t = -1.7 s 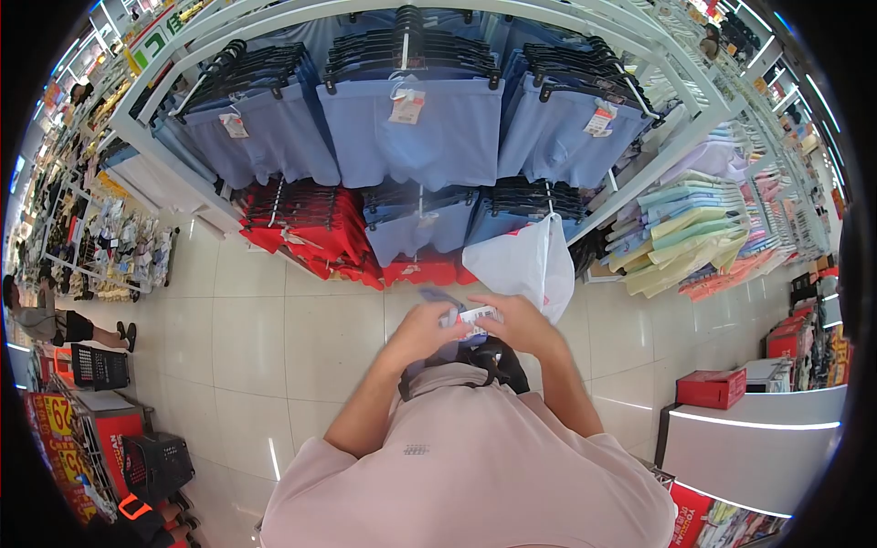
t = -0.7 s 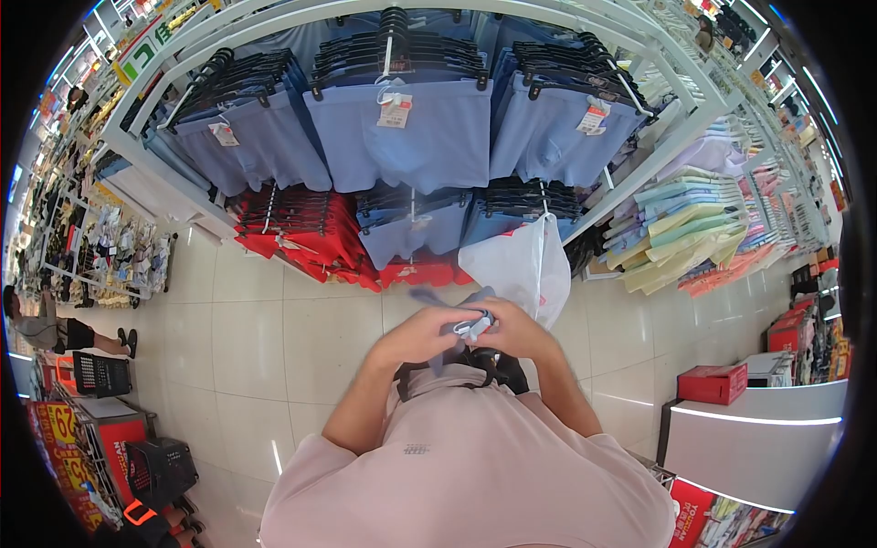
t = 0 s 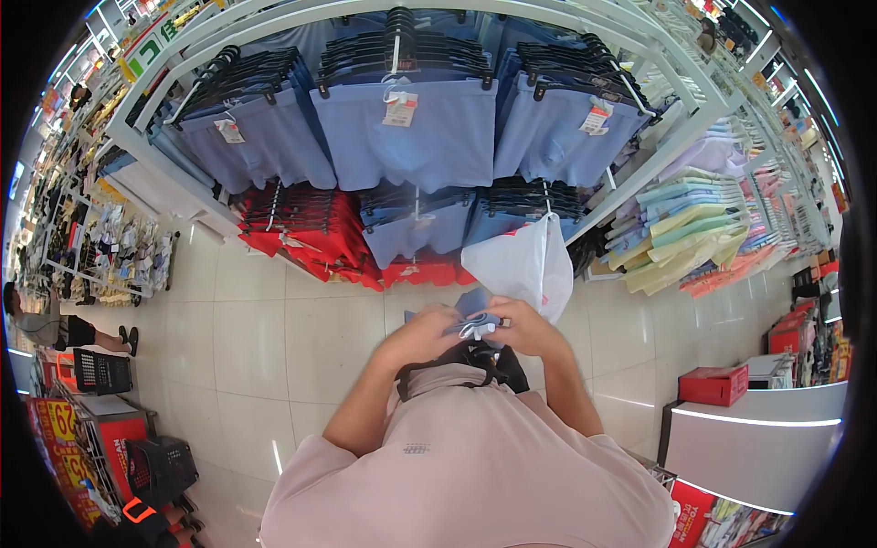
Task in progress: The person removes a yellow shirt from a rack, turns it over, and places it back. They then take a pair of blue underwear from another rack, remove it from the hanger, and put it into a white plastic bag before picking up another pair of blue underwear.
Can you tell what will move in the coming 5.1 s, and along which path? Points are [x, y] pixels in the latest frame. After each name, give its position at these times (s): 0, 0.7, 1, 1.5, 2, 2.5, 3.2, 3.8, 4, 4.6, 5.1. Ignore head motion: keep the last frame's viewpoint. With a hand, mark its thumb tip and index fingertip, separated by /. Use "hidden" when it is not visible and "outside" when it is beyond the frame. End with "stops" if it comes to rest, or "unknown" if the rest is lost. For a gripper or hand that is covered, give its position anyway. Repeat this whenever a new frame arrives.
gray-blue underwear: [469, 318] [466, 329] [468, 317] [467, 331] [470, 321] [469, 319] [470, 320] [481, 305] [487, 300] [479, 293] [520, 277]
left hand: [462, 338]/[463, 333] [456, 333]/[450, 329] [463, 332]/[460, 326] [456, 338]/[451, 332] [445, 329]/[451, 304] [446, 324]/[454, 310] [446, 314]/[455, 302] [463, 320]/[472, 310] [477, 325]/[485, 301] [483, 307]/[476, 270] [468, 326]/[473, 318]
right hand: [487, 336]/[472, 319] [472, 340]/[469, 321] [483, 329]/[477, 310] [490, 326]/[487, 316] [493, 321]/[490, 309] [486, 329]/[478, 317] [486, 330]/[477, 316] [484, 326]/[489, 260] [484, 330]/[485, 262] [486, 301]/[496, 273] [577, 242]/[576, 231]

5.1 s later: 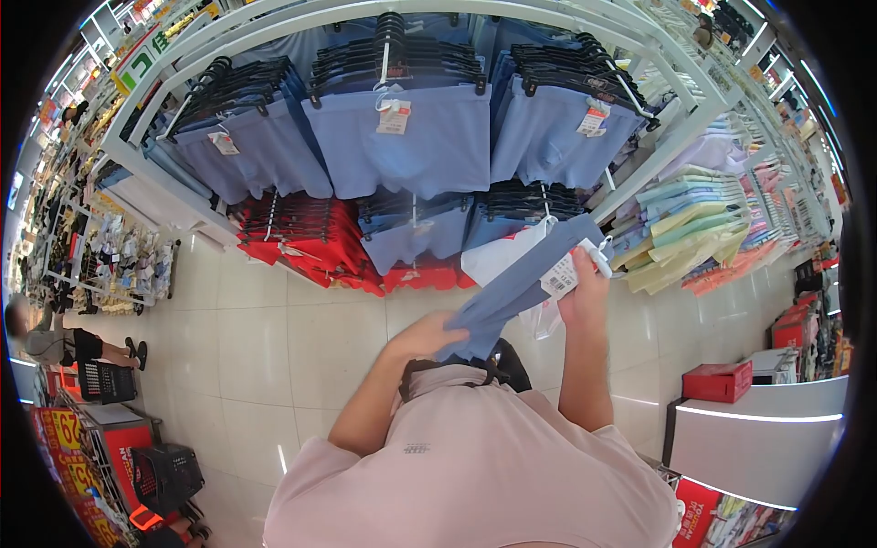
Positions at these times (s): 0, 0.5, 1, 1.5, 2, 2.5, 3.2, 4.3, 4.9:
gray-blue underwear: [518, 285] [464, 308] [455, 323] [501, 317] [585, 316] [554, 308] [536, 270] hidden hidden
white plastic bag: [510, 256] [510, 256] [510, 256] [510, 256] [575, 254] [583, 247] [595, 256] [379, 222] [379, 222]
black clip hanger: [395, 82] [395, 82] [395, 82] [395, 82] [395, 82] [395, 82] [395, 82] [394, 86] [393, 62]
left hand: [467, 334]/[473, 326] [443, 290]/[461, 288] [449, 308]/[444, 292] [466, 304]/[465, 292] [538, 297]/[514, 280] [515, 299]/[504, 305] [508, 298]/[501, 305] [375, 298]/[378, 299] [338, 280]/[344, 282]
right hand: [576, 249]/[574, 237] [472, 293]/[488, 266] [457, 308]/[452, 284] [510, 302]/[511, 295] [604, 302]/[590, 298] [564, 289]/[551, 288] [562, 288]/[553, 291] [478, 95]/[484, 90] [490, 73]/[488, 82]

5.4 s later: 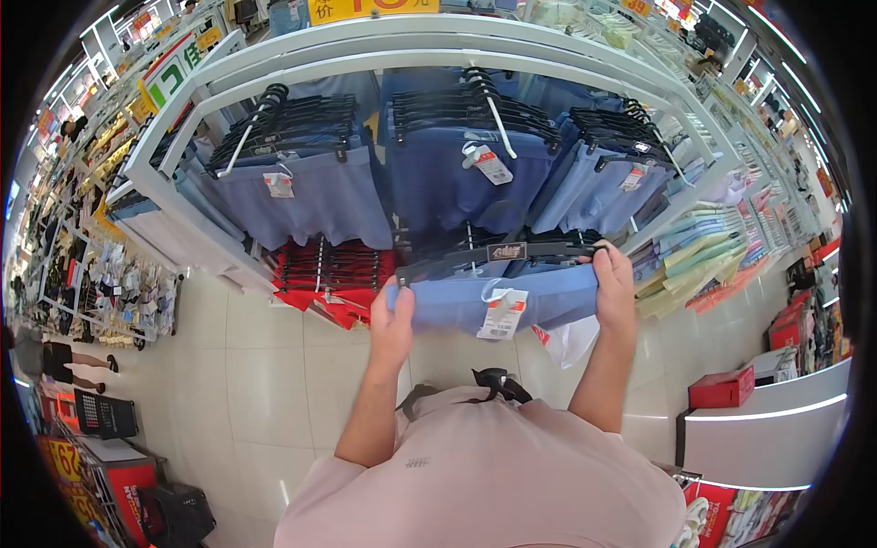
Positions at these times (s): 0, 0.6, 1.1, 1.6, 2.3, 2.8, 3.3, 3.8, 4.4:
light blue underwear: [496, 303] [484, 317] [481, 317] [444, 298] [433, 298] [442, 293] [461, 336] [489, 300] [482, 292]
black clip hanger: [497, 253] [490, 264] [490, 250] [406, 227] [383, 227] [399, 230] [487, 303] [534, 242] [549, 235]
left hand: [407, 289]/[413, 272] [398, 297]/[417, 301] [401, 302]/[424, 309] [325, 293]/[353, 284] [310, 299]/[339, 290] [325, 299]/[350, 291] [399, 313]/[416, 318] [448, 348]/[450, 337] [399, 308]/[409, 301]
right hand: [598, 247]/[584, 260] [586, 252]/[567, 263] [534, 331]/[498, 301] [511, 343]/[503, 329] [524, 338]/[517, 331] [535, 320]/[525, 311] [547, 310]/[536, 301] [587, 275]/[578, 280] [597, 277]/[589, 281]

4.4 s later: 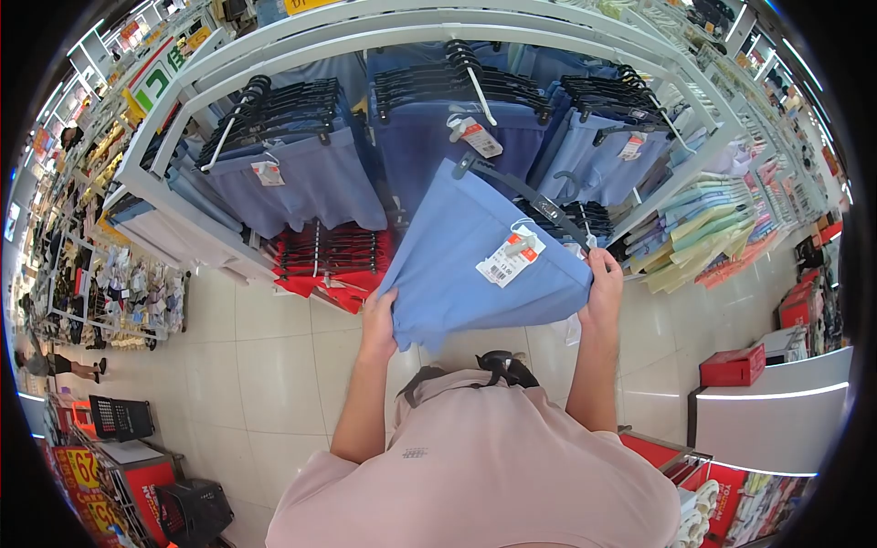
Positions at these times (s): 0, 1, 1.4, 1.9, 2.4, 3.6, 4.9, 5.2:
light blue underwear: [480, 269] [478, 325] [474, 314] [427, 311] [455, 347] [407, 323] [454, 322] [484, 307]
black clip hanger: [541, 205] [476, 276] [476, 267] [491, 273] [457, 307] [477, 258] [476, 106] [476, 106]
left hand: [392, 287]/[403, 280] [397, 282]/[402, 294] [389, 279]/[397, 282] [409, 284]/[415, 288] [451, 309]/[449, 311] [388, 281]/[399, 288] [423, 288]/[431, 294] [459, 270]/[466, 278]
right hand: [596, 249]/[588, 253] [564, 266]/[548, 269] [566, 260]/[545, 266] [572, 256]/[572, 242] [463, 315]/[467, 308] [549, 258]/[548, 263] [563, 138]/[570, 131] [500, 295]/[484, 275]

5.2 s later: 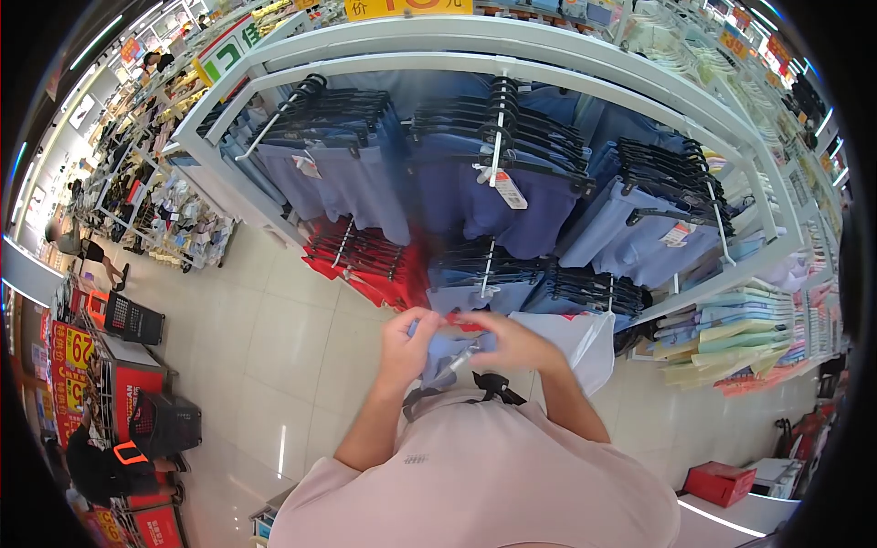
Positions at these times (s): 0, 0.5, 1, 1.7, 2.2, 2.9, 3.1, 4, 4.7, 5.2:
light blue underwear: [445, 356] [467, 343] [501, 357] [445, 334] [463, 342] [466, 346] [461, 342] [494, 357] [481, 327] [475, 323]
left hand: [434, 314]/[440, 323] [407, 307]/[400, 301] [498, 351]/[488, 342] [445, 292]/[446, 294] [467, 313]/[466, 303] [449, 298]/[457, 301] [460, 302]/[460, 299] [486, 364]/[484, 339] [437, 324]/[435, 312] [408, 287]/[416, 280]
right hand: [473, 349]/[466, 324] [487, 339]/[487, 332] [493, 331]/[494, 326] [472, 350]/[466, 343] [494, 306]/[482, 322] [495, 313]/[479, 329] [500, 307]/[481, 317] [484, 359]/[480, 340] [537, 311]/[534, 310] [548, 312]/[554, 309]

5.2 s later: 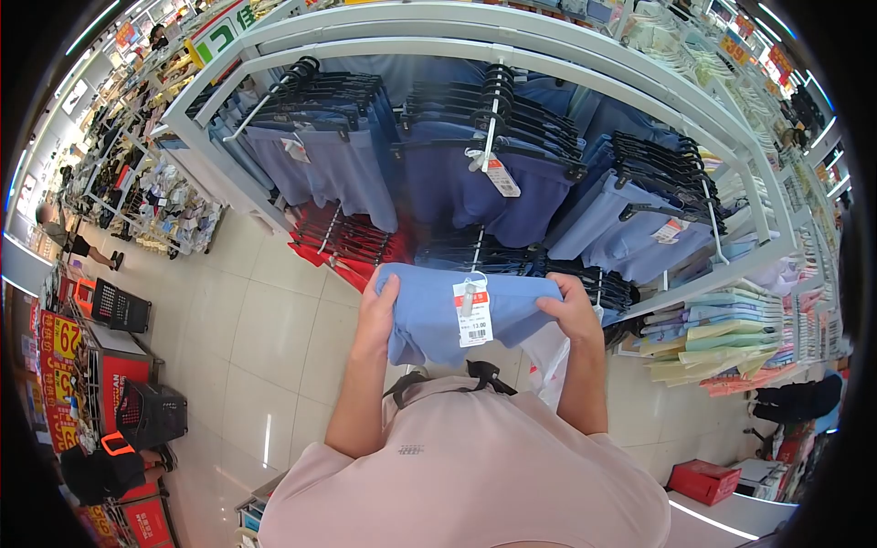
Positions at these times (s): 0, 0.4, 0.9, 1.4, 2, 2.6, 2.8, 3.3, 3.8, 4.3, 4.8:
light blue underwear: [462, 312] [468, 311] [479, 312] [501, 316] [475, 316] [466, 322] [465, 306] [470, 295] [462, 299] [447, 307] [459, 319]
left hand: [395, 273]/[403, 267] [395, 272]/[406, 269] [408, 277]/[414, 271] [496, 346]/[496, 314] [433, 292]/[443, 284] [398, 276]/[428, 274] [390, 273]/[421, 268] [381, 271]/[409, 270] [393, 265]/[424, 264] [380, 262]/[413, 262] [380, 274]/[400, 273]
right hand: [537, 303]/[543, 300] [556, 290]/[565, 288] [551, 272]/[556, 272] [499, 295]/[508, 294] [518, 304]/[504, 294] [542, 286]/[493, 306] [562, 286]/[506, 277] [559, 272]/[547, 264] [531, 281]/[519, 276] [494, 314]/[484, 306] [527, 281]/[514, 280]

